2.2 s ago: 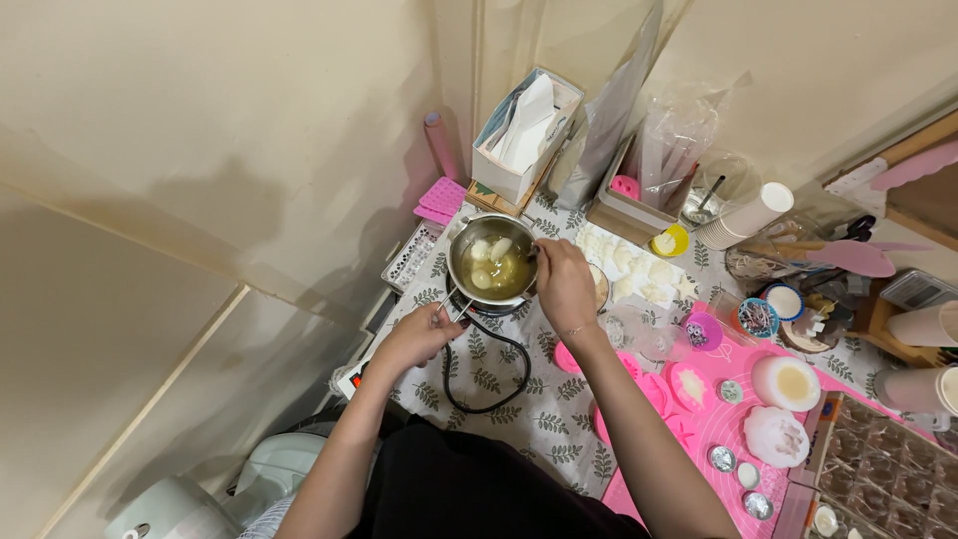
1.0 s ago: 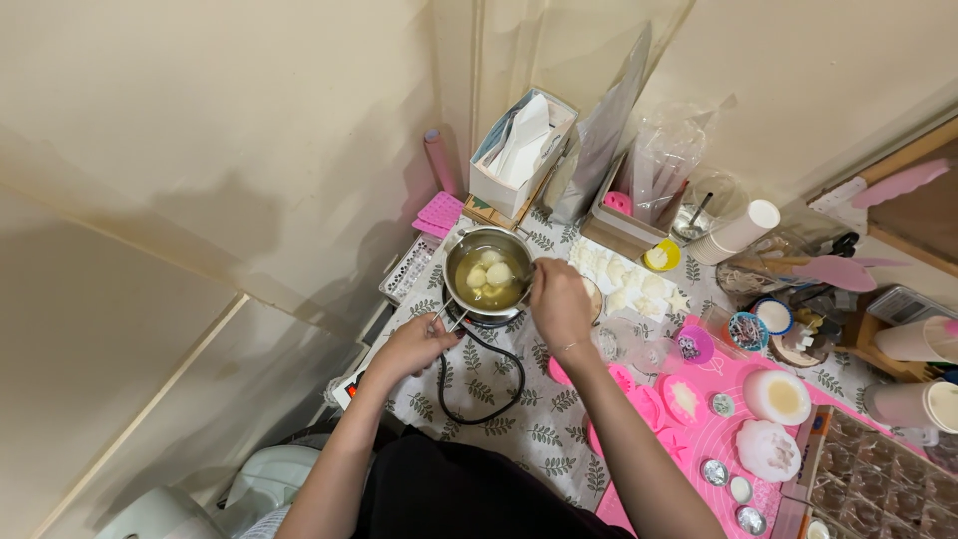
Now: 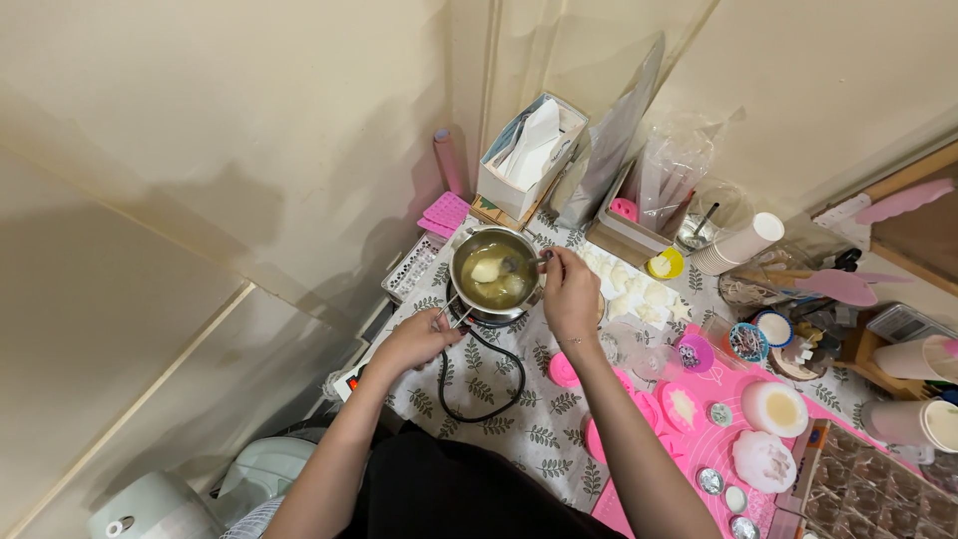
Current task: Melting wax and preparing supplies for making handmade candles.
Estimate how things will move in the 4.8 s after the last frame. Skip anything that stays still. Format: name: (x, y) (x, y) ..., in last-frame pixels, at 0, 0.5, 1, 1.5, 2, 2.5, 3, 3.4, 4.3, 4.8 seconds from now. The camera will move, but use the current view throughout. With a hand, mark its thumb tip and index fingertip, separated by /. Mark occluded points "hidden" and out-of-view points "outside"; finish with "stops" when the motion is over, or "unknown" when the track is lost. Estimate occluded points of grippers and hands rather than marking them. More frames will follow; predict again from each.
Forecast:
small metal spoon: (528, 264) (517, 268) (527, 287) (501, 265) (531, 278) (529, 271) (519, 264) (515, 271) (499, 281) (497, 279)
right hand: (552, 257)/(544, 253) (536, 269)/(533, 262) (551, 276)/(539, 280) (520, 273)/(516, 263) (549, 273)/(544, 270) (549, 267)/(548, 260) (539, 265)/(536, 257) (547, 265)/(536, 264) (516, 277)/(512, 268) (504, 271)/(504, 267)

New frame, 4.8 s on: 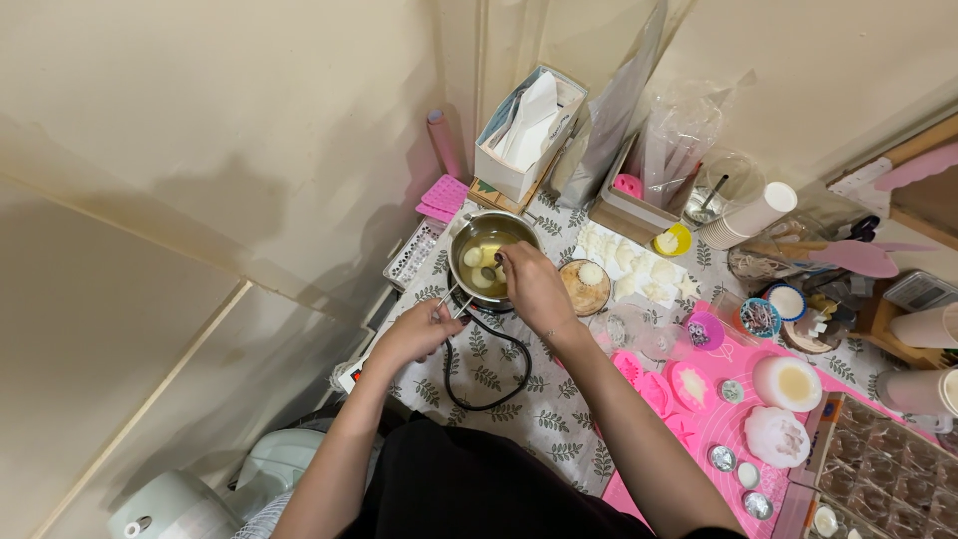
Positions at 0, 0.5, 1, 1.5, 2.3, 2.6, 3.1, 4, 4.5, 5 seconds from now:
small metal spoon: (495, 266) (488, 264) (497, 271) (513, 265) (498, 265) (495, 242) (487, 250) (500, 262) (493, 267) (496, 271)
right hand: (503, 258)/(502, 254) (493, 259)/(496, 261) (512, 263)/(508, 264) (527, 268)/(523, 262) (511, 254)/(510, 254) (510, 240)/(508, 237) (495, 252)/(493, 248) (515, 257)/(512, 254) (506, 263)/(505, 258) (509, 267)/(509, 268)

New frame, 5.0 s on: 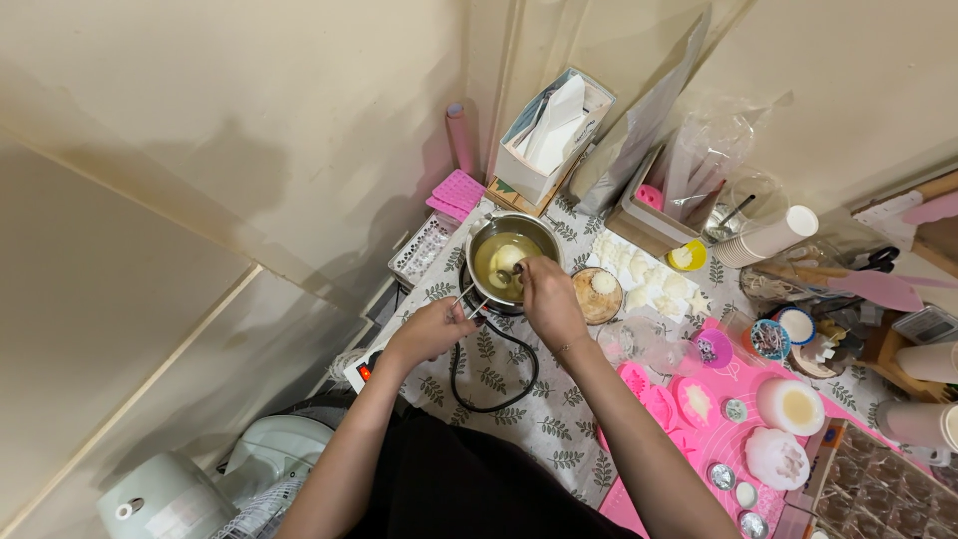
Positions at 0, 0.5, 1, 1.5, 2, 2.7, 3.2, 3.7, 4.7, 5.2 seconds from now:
small metal spoon: (510, 274) (526, 272) (515, 263) (502, 270) (511, 268) (508, 274) (507, 271) (535, 253) (516, 260) (504, 271)
right hand: (524, 272)/(524, 273) (546, 259)/(538, 265) (529, 262)/(527, 255) (517, 270)/(515, 264) (528, 270)/(525, 262) (524, 270)/(522, 271) (519, 273)/(518, 269) (557, 246)/(550, 247) (527, 257)/(525, 254) (516, 270)/(518, 272)

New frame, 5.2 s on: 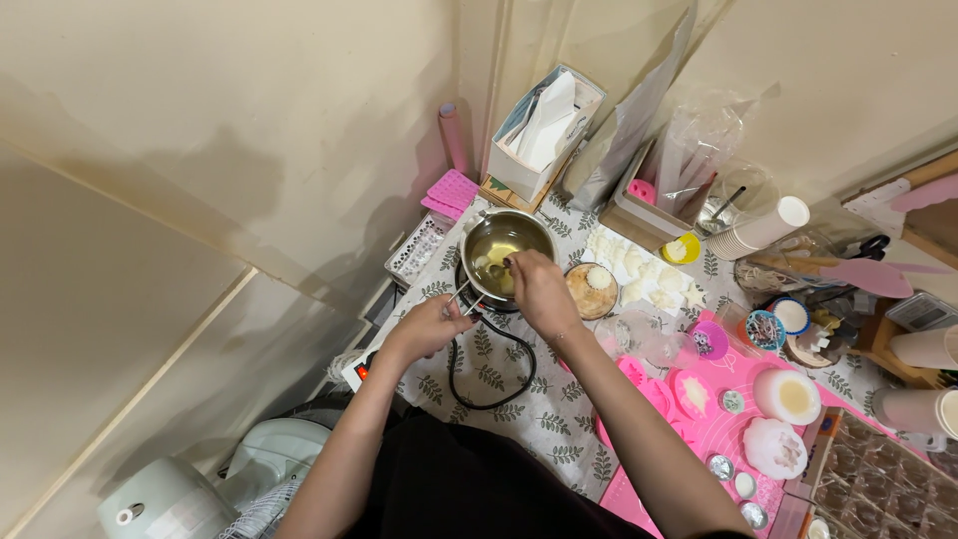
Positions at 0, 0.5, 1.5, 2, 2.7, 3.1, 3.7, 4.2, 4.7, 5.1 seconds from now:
small metal spoon: (501, 265) (534, 265) (507, 254) (501, 252) (499, 255) (499, 253) (502, 250) (508, 247) (495, 251) (491, 246)
right hand: (513, 264)/(515, 266) (550, 249)/(548, 256) (523, 246)/(521, 243) (513, 245)/(512, 243) (510, 249)/(509, 247) (508, 253)/(508, 247) (511, 252)/(509, 247) (523, 241)/(521, 236) (506, 251)/(502, 243) (503, 252)/(503, 247)

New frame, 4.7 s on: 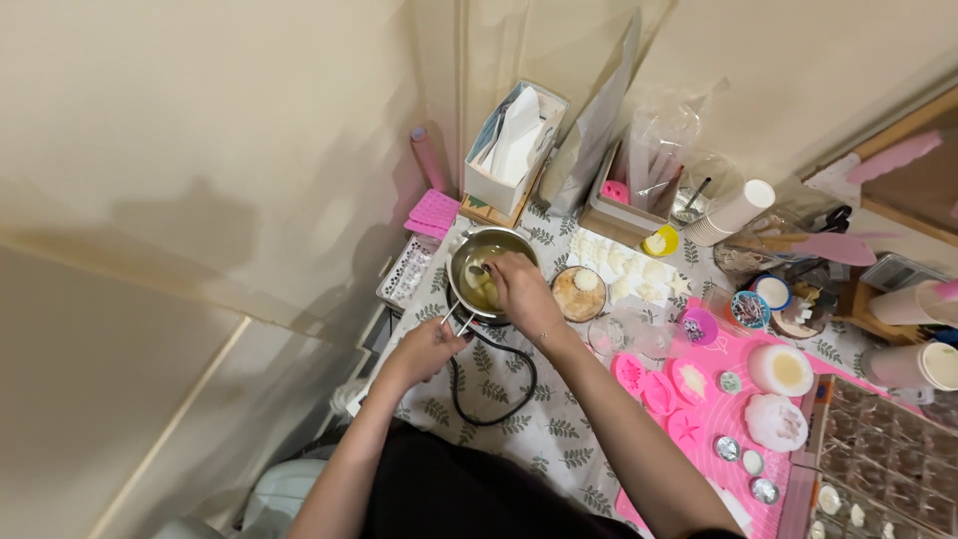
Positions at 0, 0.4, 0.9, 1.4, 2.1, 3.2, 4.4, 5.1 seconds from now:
left hand: (465, 339)/(445, 345) (451, 338)/(435, 342) (450, 343)/(437, 342) (451, 346)/(434, 345) (451, 345)/(432, 345) (449, 341)/(432, 339) stops
right hand: (492, 268)/(488, 261) (490, 269)/(489, 264) (485, 265)/(485, 261) (485, 264)/(484, 262) (490, 267)/(491, 268) (494, 264)/(494, 260) (500, 272)/(494, 271) (495, 288)/(499, 287)

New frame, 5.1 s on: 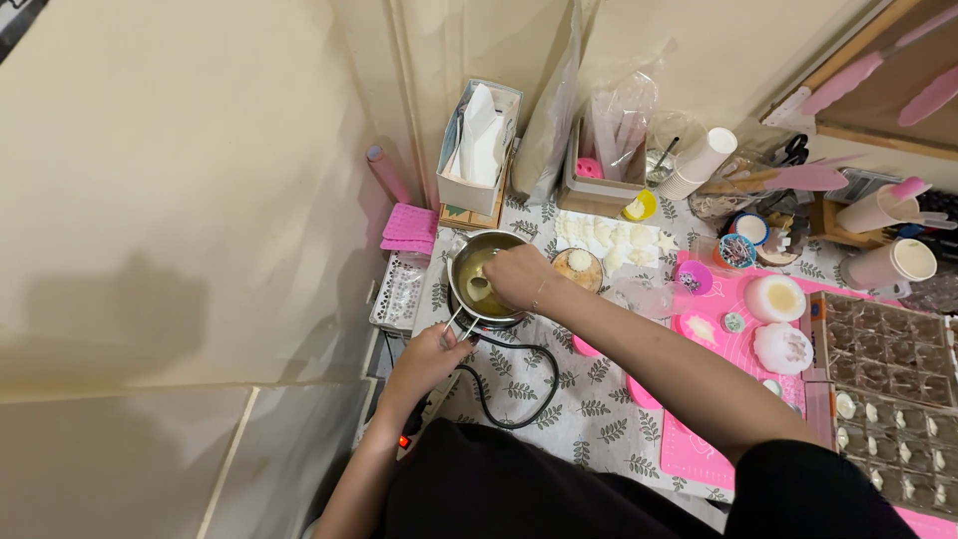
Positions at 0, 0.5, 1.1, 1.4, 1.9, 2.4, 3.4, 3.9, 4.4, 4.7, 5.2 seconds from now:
small metal spoon: (484, 280) (482, 282) (481, 279) (492, 275) (486, 281) (484, 284) (491, 282) (501, 298) (502, 262) (514, 269) (500, 260)
right hand: (504, 286)/(507, 285) (502, 293)/(504, 294) (502, 294)/(508, 292) (514, 285)/(520, 284) (503, 289)/(503, 278) (507, 290)/(495, 283) (507, 289)/(511, 280) (522, 291)/(523, 289) (512, 270)/(514, 258) (522, 274)/(518, 261) (504, 269)/(506, 261)

